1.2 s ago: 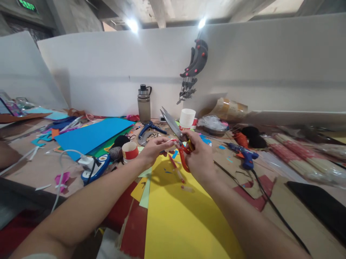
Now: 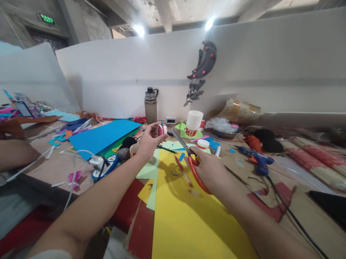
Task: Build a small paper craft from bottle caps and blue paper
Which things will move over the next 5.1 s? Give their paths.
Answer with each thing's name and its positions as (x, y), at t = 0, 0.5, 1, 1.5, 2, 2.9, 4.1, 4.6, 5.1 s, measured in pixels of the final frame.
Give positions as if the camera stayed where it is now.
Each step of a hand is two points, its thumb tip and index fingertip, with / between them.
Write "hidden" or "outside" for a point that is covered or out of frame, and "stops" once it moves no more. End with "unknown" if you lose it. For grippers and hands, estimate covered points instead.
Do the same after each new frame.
left hand: (168, 134)/(160, 124) (170, 137)/(160, 126) (171, 139)/(158, 129) (174, 140)/(159, 131) (174, 141)/(160, 131) (171, 139)/(157, 128) (171, 141)/(159, 129) (172, 140)/(159, 129) (171, 139)/(164, 125)
right hand: (189, 157)/(187, 153) (191, 159)/(188, 151) (191, 160)/(187, 154) (191, 160)/(188, 156) (192, 159)/(188, 155) (190, 158)/(187, 153) (192, 159)/(189, 155) (192, 157)/(189, 150) (183, 154)/(186, 145)

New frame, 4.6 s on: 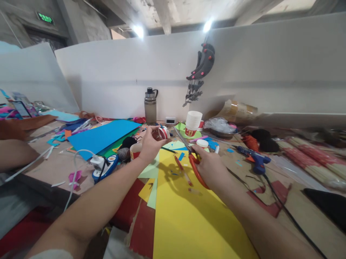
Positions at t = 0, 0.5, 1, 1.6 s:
red-handled scissors: (190, 154) (193, 150) (204, 144) (209, 144)
red and white bottle cap piece with blue paper strip: (163, 133) (166, 131) (180, 147) (177, 142)
left hand: (172, 140)/(160, 129) (171, 139)/(164, 125) (185, 156)/(182, 138) (182, 151)/(178, 134)
right hand: (192, 156)/(189, 150) (183, 154)/(185, 145) (188, 148)/(195, 138) (192, 147)/(197, 140)

